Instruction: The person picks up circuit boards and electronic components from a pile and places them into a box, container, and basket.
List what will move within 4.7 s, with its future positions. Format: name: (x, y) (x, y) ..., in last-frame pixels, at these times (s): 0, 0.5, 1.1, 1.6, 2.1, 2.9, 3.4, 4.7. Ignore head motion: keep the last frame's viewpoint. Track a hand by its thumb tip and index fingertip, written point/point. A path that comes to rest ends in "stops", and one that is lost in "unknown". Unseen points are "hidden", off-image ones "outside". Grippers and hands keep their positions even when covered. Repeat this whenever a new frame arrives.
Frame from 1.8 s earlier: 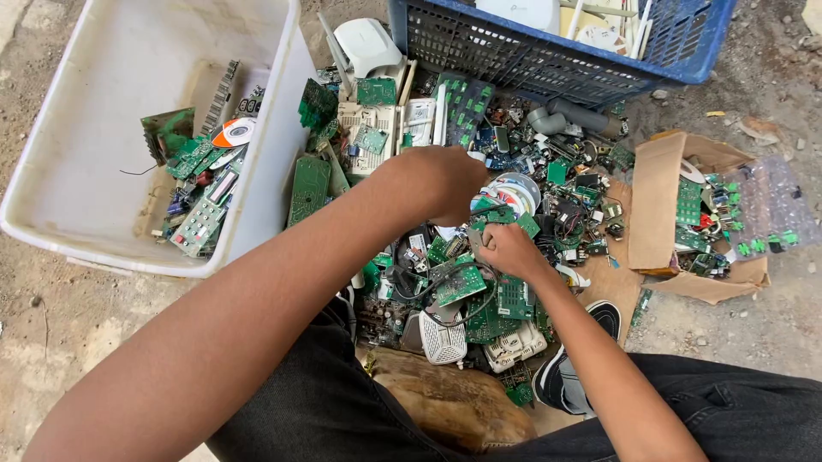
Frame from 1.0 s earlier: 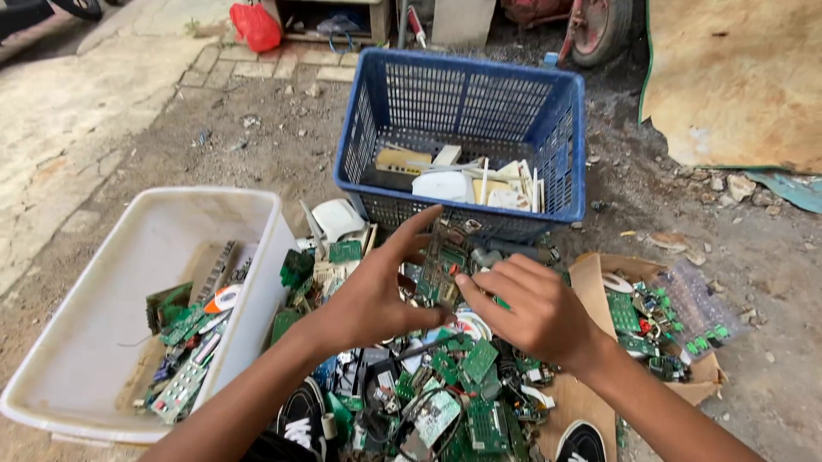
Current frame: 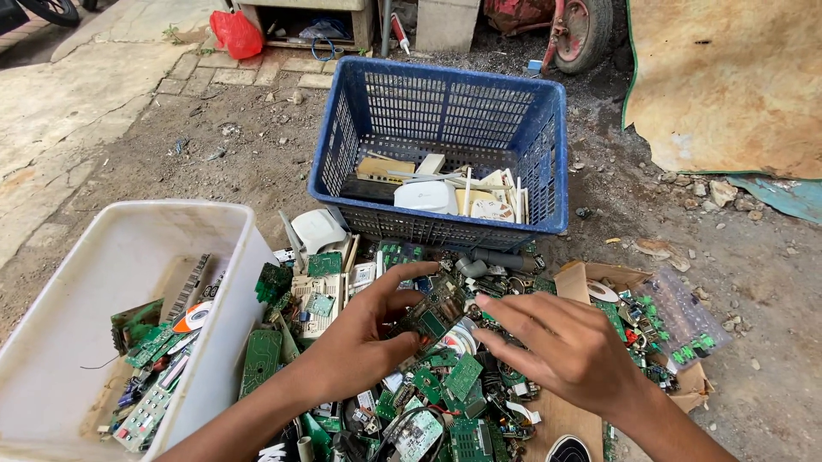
brown circuit board: (434, 314) (432, 348) (433, 330) (393, 310) (198, 323) hidden hidden hidden
left hand: (417, 338)/(444, 269) (423, 360)/(456, 300) (433, 364)/(438, 298) (355, 340)/(353, 314) (198, 356)/(189, 340) (191, 356)/(189, 352) (407, 353)/(408, 338) (411, 372)/(403, 364)
right hand: (481, 336)/(482, 302) (463, 371)/(452, 313) (467, 353)/(464, 298) (416, 337)/(406, 285) (221, 373)/(212, 343) (204, 419)/(189, 396) (450, 364)/(454, 359) (456, 375)/(479, 359)

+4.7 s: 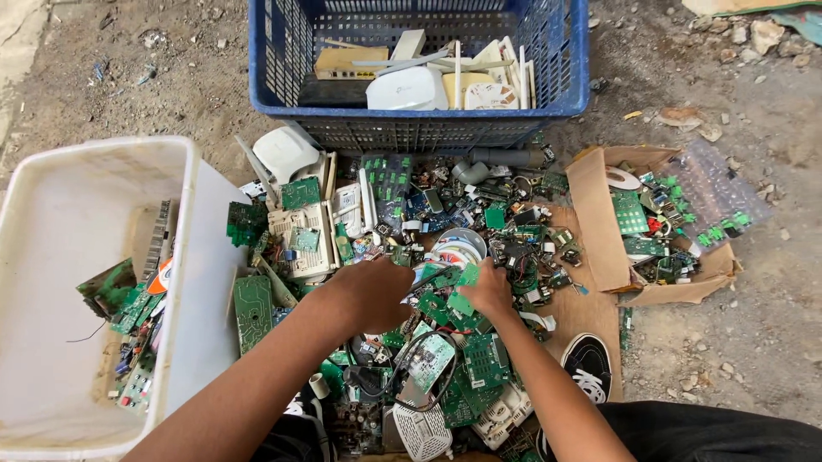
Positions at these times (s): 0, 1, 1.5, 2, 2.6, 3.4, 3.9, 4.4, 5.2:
small green rectangular circuit board: (465, 289) (499, 235) (482, 227) (472, 217) (474, 211) (469, 224) (592, 182) (641, 242) hidden
left hand: (406, 307)/(397, 297) (456, 284)/(444, 289) (414, 235)/(427, 208) (429, 259)/(421, 176) (435, 259)/(418, 173) (425, 262)/(425, 189) (425, 260)/(436, 227) (445, 282)/(451, 273) (494, 276)/(496, 276)
right hand: (459, 290)/(482, 269) (538, 214)/(526, 186) (512, 252)/(495, 196) (511, 244)/(494, 169) (517, 241)/(509, 153) (507, 263)/(498, 192) (602, 217)/(614, 181) (626, 263)/(652, 275) (639, 211)/(637, 215)

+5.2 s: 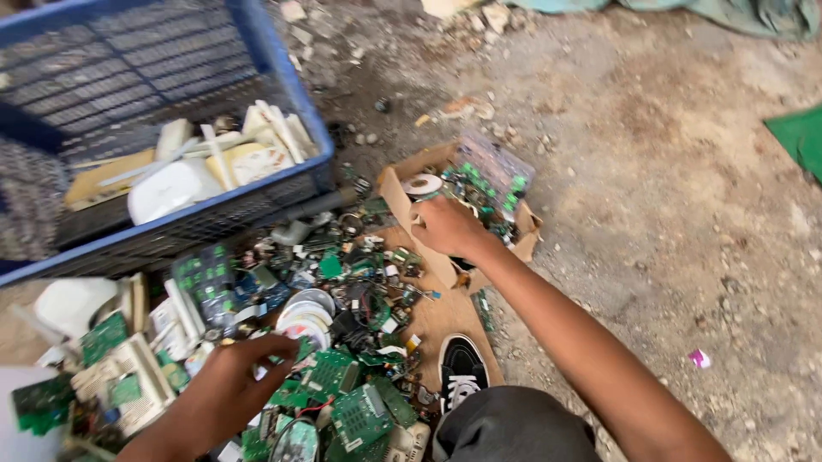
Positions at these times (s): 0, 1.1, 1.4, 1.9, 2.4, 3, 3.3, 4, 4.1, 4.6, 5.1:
black and cream router with antennas: hidden hidden hidden hidden (156, 385) (74, 310) (61, 307) (51, 301) (52, 299) (33, 298) (36, 296)
left hand: (288, 364)/(300, 357) outside outside outside outside/(17, 446) outside/(33, 417) (64, 447)/(74, 417) (45, 460)/(51, 433) (40, 461)/(49, 432) outside/(31, 437) outside/(48, 431)
right hand: (416, 226)/(420, 228) (253, 418)/(269, 416) (232, 425)/(242, 425) (237, 420)/(243, 424) (211, 397)/(204, 386) (120, 390)/(142, 423) (130, 376)/(147, 400) (155, 369)/(166, 371) (158, 365)/(168, 369) (133, 371)/(143, 382) (121, 364)/(123, 378)

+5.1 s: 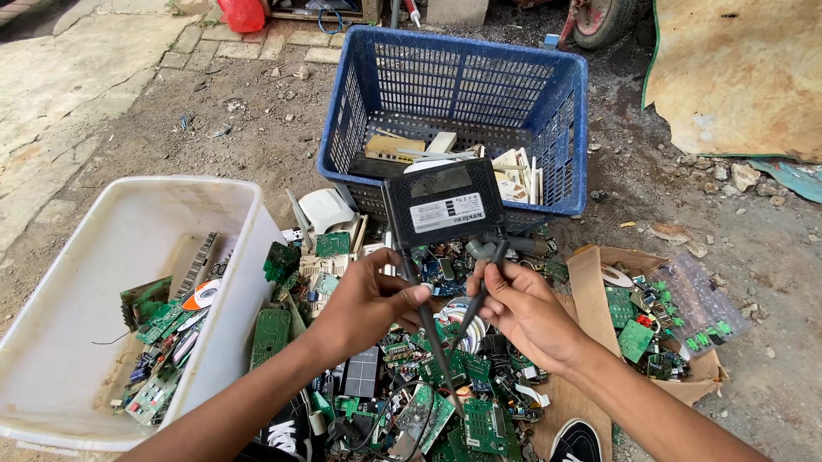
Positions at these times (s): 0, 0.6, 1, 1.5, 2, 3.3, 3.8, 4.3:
black and cream router with antennas: (444, 201) (452, 220) (473, 243) (451, 252) (424, 266) (495, 158) (484, 140) (484, 140)
left hand: (431, 292)/(421, 277) (453, 307)/(425, 265) (422, 298)/(419, 246) (407, 246)/(405, 227) (419, 263)/(396, 226) unknown
right hand: (486, 266)/(471, 275) (484, 258)/(467, 256) (469, 257)/(465, 253) (443, 276)/(435, 275) (466, 293)/(466, 255) (520, 180)/(517, 186) (509, 176)/(506, 168) (508, 177)/(501, 174)

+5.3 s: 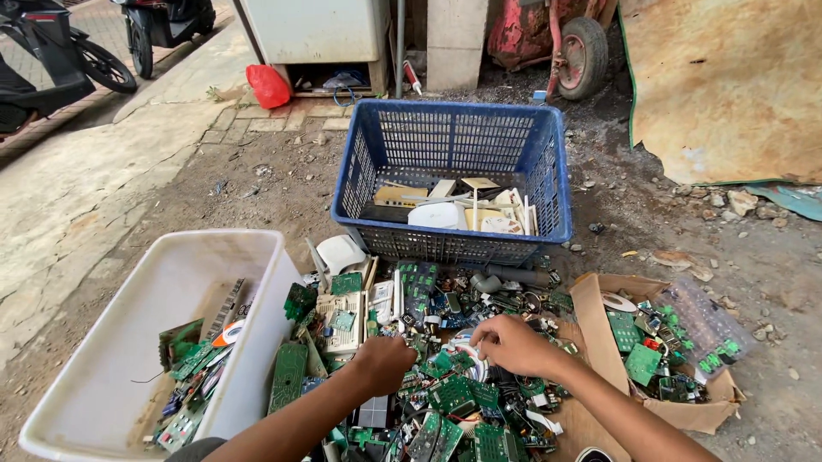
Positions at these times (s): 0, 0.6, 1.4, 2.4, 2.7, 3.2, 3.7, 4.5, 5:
square green circuit board: (452, 395) (452, 395) (445, 336) (456, 318) (449, 309) (470, 310) (567, 296) (618, 296) (618, 296)
left hand: (392, 363)/(396, 365) (440, 412)/(437, 378) (427, 327)/(420, 327) (421, 293)/(420, 321) (414, 293)/(415, 324) (447, 314)/(442, 305) (502, 367)/(505, 368) (492, 408)/(493, 405) (512, 375)/(516, 376)
right hand: (482, 345)/(472, 350) (482, 361)/(473, 364) (482, 358)/(451, 327) (489, 320)/(483, 308) (502, 325)/(469, 281) (497, 290)/(486, 295) (597, 290)/(593, 292) (635, 317)/(629, 317) (558, 277)/(550, 289)

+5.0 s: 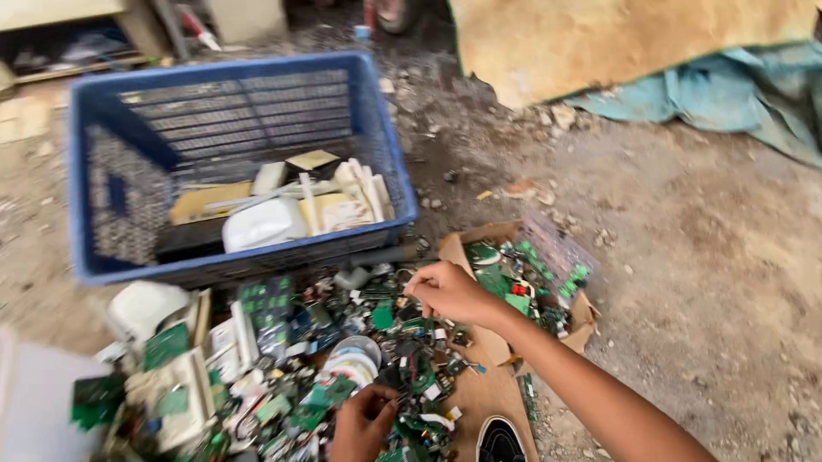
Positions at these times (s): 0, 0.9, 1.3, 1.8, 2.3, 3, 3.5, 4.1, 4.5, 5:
small dark component with ribbon cable: hidden hidden hidden hidden hidden (311, 421) outside outside outside (182, 461)
left hand: (393, 403)/(398, 401) (343, 411)/(329, 414) (335, 421)/(333, 410) (335, 439)/(325, 441) (319, 437)/(323, 417) (309, 441)/(314, 415) outside/(271, 457) outside outside/(207, 449) outside/(210, 398)
right hand: (408, 286)/(404, 301) (391, 423)/(391, 414) (379, 413)/(370, 399) (400, 413)/(398, 398) (390, 414)/(393, 408) (370, 415)/(372, 406) outside/(231, 454) outside outside outside/(207, 461)

